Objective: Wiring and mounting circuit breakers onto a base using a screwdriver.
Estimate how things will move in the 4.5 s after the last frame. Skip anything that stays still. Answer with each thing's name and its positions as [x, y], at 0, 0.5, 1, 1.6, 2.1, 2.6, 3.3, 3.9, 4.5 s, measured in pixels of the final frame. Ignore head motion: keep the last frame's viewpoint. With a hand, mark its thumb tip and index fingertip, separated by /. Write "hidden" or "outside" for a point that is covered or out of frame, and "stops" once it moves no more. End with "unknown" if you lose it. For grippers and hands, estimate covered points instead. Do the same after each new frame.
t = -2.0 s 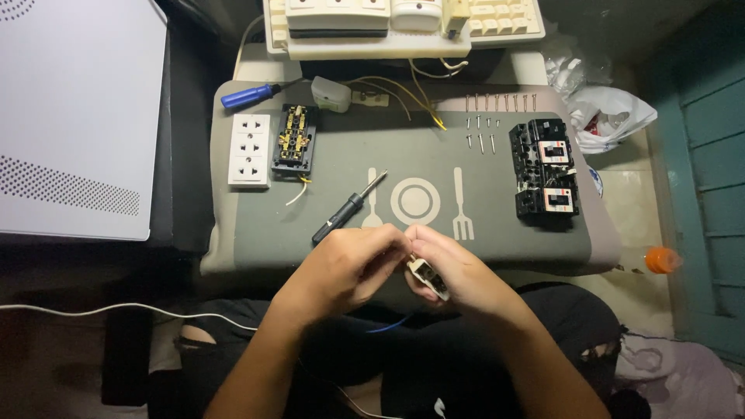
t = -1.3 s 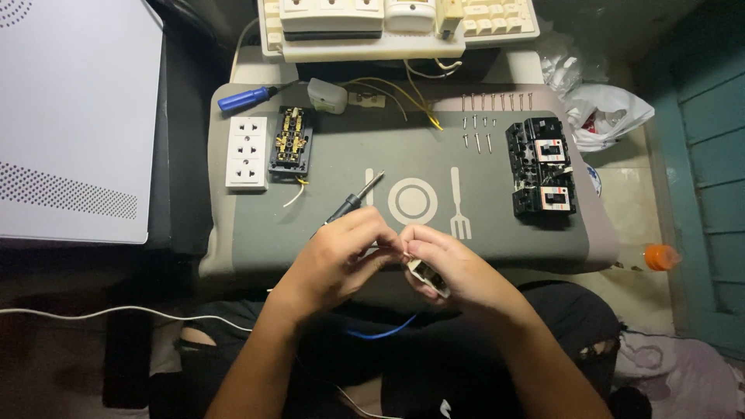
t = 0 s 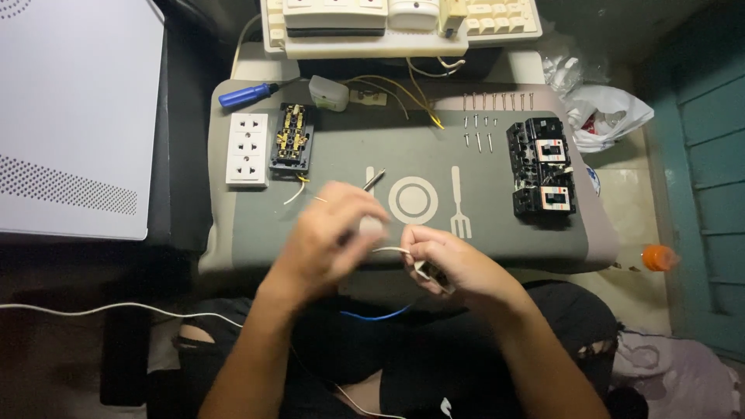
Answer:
black-handled screwdriver: [362, 192] [351, 203] [417, 248] [418, 254] [423, 253] [421, 255] [413, 254] [412, 255] [418, 252]
small white switch with blue wire: [432, 275] [458, 243] [460, 236] [442, 233] [436, 233] [439, 234] [440, 232] [443, 231] [444, 228]
short white wire: [378, 249] [384, 207] [387, 196] [379, 195] [377, 194] [377, 195] [381, 192] [389, 188] [389, 188]
left hand: [383, 232]/[385, 221] [363, 203]/[362, 189] [413, 256]/[412, 242] [417, 267]/[413, 249] [418, 269]/[421, 238] [411, 284]/[447, 265] [414, 268]/[411, 250] [413, 270]/[403, 256] [391, 277]/[409, 250]
right hand: [405, 250]/[404, 262] [442, 208]/[437, 218] [454, 204]/[453, 212] [445, 211]/[445, 223] [438, 209]/[439, 225] [444, 211]/[442, 224] [445, 213]/[444, 229] [456, 214]/[449, 226] [452, 211]/[452, 223]

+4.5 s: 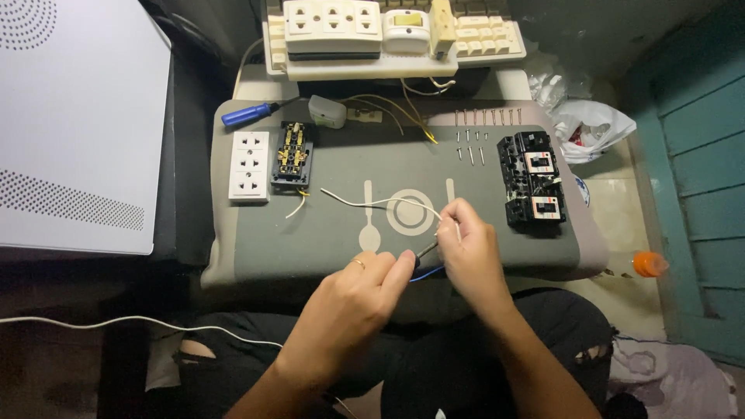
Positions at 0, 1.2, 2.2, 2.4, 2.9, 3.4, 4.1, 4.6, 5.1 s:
black-handled screwdriver: [414, 262] [383, 233] [396, 242] [396, 244] [388, 245] [386, 247] [388, 246] [379, 252] [355, 200]
small white switch with blue wire: [439, 239] [430, 255] [444, 233] [437, 234] [423, 237] [422, 239] [421, 241] [426, 241] [429, 244]
short white wire: [385, 201] [400, 241] [393, 227] [383, 232] [387, 232] [390, 229] [388, 229] [388, 230] [367, 281]
left hand: [389, 287]/[405, 260] [390, 241]/[384, 237] [386, 247]/[390, 240] [384, 255]/[393, 239] [388, 258]/[363, 265] [388, 256]/[378, 248] [387, 255]/[371, 260] [384, 264]/[376, 253] [379, 229]/[382, 220]
right hand: [446, 222]/[446, 234] [410, 281]/[406, 245] [427, 240]/[417, 214] [419, 241]/[412, 217] [419, 245]/[409, 223] [420, 248]/[411, 224] [417, 249]/[409, 228] [416, 246]/[406, 229] [404, 253]/[395, 235]

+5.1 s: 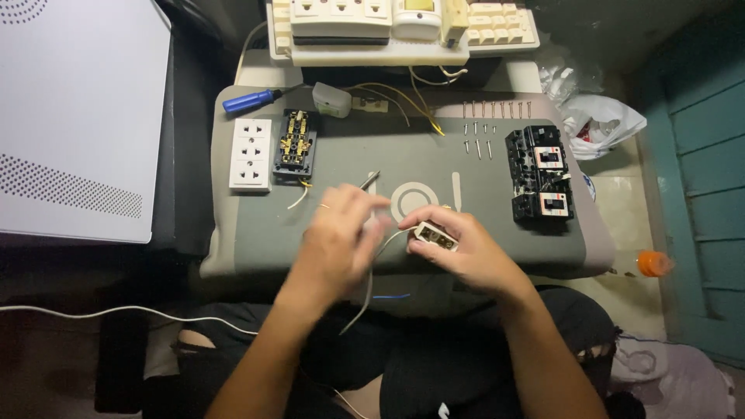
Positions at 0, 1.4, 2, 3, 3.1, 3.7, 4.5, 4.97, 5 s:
black-handled screwdriver: [361, 190] [317, 182] stops
small white switch with blue wire: [435, 237] [444, 250] [446, 252] [440, 263] [439, 263] stops
short white wire: [371, 274] [401, 242] [402, 246] [416, 266] [416, 267] [412, 258] stops
left hand: [385, 221]/[388, 211] [406, 239]/[405, 240] [403, 245]/[405, 246] [409, 261]/[415, 264] [410, 262]/[416, 264] [408, 257]/[400, 261] [405, 259]/[398, 261] [404, 252]/[394, 264] [403, 250]/[392, 266]
right hand: [410, 246]/[401, 227] [403, 256]/[418, 247] [413, 255]/[417, 258] [428, 281]/[432, 258] [424, 282]/[429, 258] [422, 262]/[427, 246] [421, 263]/[427, 247] [417, 269]/[428, 247] [416, 270]/[427, 248]

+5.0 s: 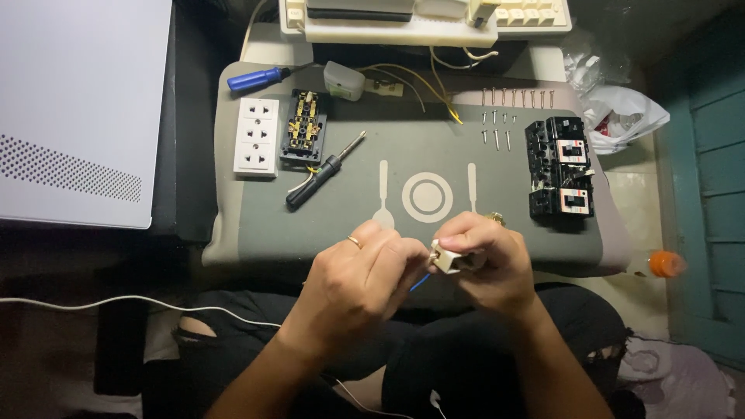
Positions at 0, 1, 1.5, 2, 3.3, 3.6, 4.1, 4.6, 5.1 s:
black-handled screwdriver: [327, 170] [327, 170] [327, 170] [327, 170] [327, 170] [327, 170] [327, 170] [327, 170] [345, 176]
small white switch with blue wire: [452, 258] [447, 263] [442, 260] [436, 249] [439, 275] [439, 280] [435, 279] [448, 266] [464, 243]
short white wire: [428, 257] [421, 255] [421, 250] [413, 237] hidden hidden hidden [371, 233] [388, 203]
left hand: [420, 248]/[408, 265] [410, 248]/[417, 259] [410, 247]/[410, 266] [410, 238]/[412, 237] [419, 252]/[418, 254] [420, 251]/[415, 254] [414, 251]/[403, 253] [368, 191]/[361, 184] [341, 182]/[323, 178]
right hand: [430, 268]/[444, 246] [426, 255]/[436, 253] [431, 252]/[438, 251] [469, 244]/[432, 227] [434, 236]/[414, 267] [425, 240]/[420, 261] [418, 243]/[416, 257] [423, 227]/[424, 238] [450, 205]/[449, 212]

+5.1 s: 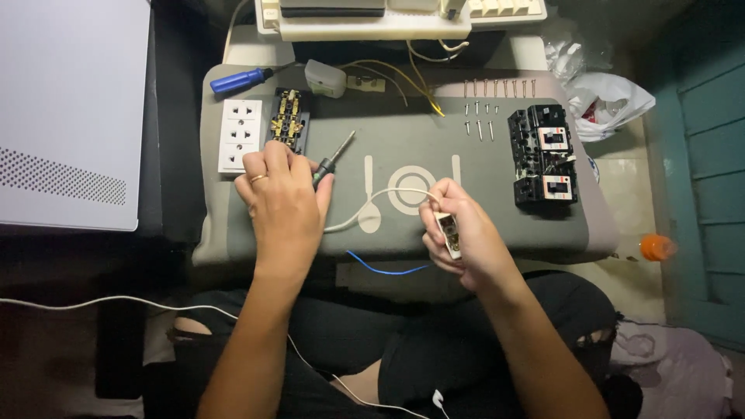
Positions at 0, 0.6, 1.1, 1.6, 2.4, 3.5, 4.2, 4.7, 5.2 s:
black-handled screwdriver: [321, 171] [403, 234] [409, 234] [410, 233] [411, 240] [414, 243] [405, 245] [424, 233] [410, 244]
small white switch with blue wire: [448, 234] [455, 223] [449, 225] [445, 223] [435, 221] [434, 220] [450, 218] hidden hidden
short white wire: [372, 198] [384, 181] [380, 180] [379, 180] [372, 180] [372, 179] [403, 158] stops
left hand: [326, 179]/[308, 176] [400, 245]/[402, 231] [402, 237]/[387, 256] [399, 253]/[408, 243] [405, 271]/[426, 245] [407, 261]/[438, 248] [399, 249]/[417, 241] [407, 249]/[428, 234] [427, 247]/[435, 239]
right hand: [433, 196]/[432, 204] [451, 185]/[447, 193] [449, 193]/[446, 202] [448, 194]/[445, 203] [446, 197]/[442, 209] [443, 198]/[439, 210] [465, 202]/[461, 209] [466, 193]/[465, 199] [465, 198]/[463, 202]

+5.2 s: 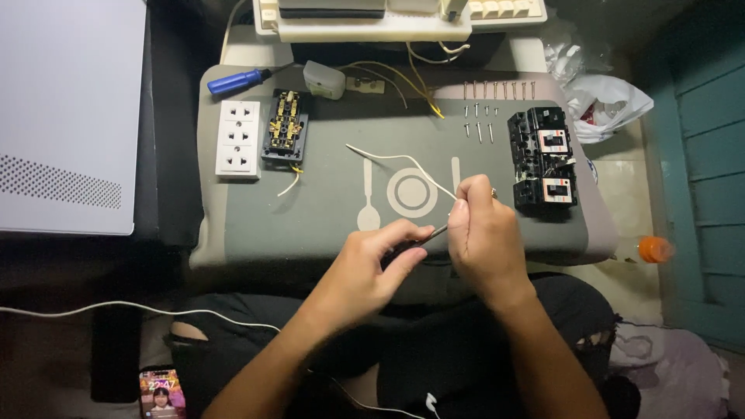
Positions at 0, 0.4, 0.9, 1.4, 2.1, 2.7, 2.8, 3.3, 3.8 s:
black-handled screwdriver: [407, 247] [411, 249] [426, 236] [375, 232] [377, 246] [368, 241] [367, 242] [300, 190] [224, 116]
small white switch with blue wire: hidden hidden hidden [447, 230] [434, 249] [440, 230] [434, 232] [343, 169] [249, 92]
short white wire: [405, 157] [399, 159] [399, 159] [378, 178] [330, 207] [303, 219] [283, 229] [229, 245] [196, 255]
left hand: [424, 249]/[432, 241] [425, 251]/[430, 242] [420, 252]/[433, 222] [392, 244]/[396, 221] [394, 249]/[399, 245] [399, 241]/[400, 228] [399, 251]/[396, 224] [334, 183]/[328, 162] [244, 112]/[224, 102]
right hand: [463, 200]/[461, 204] [455, 200]/[454, 205] [457, 199]/[455, 203] [446, 213]/[441, 222] [420, 257]/[421, 236] [421, 238]/[424, 223] [412, 240]/[413, 233] [427, 207]/[422, 185] [425, 196]/[418, 186]

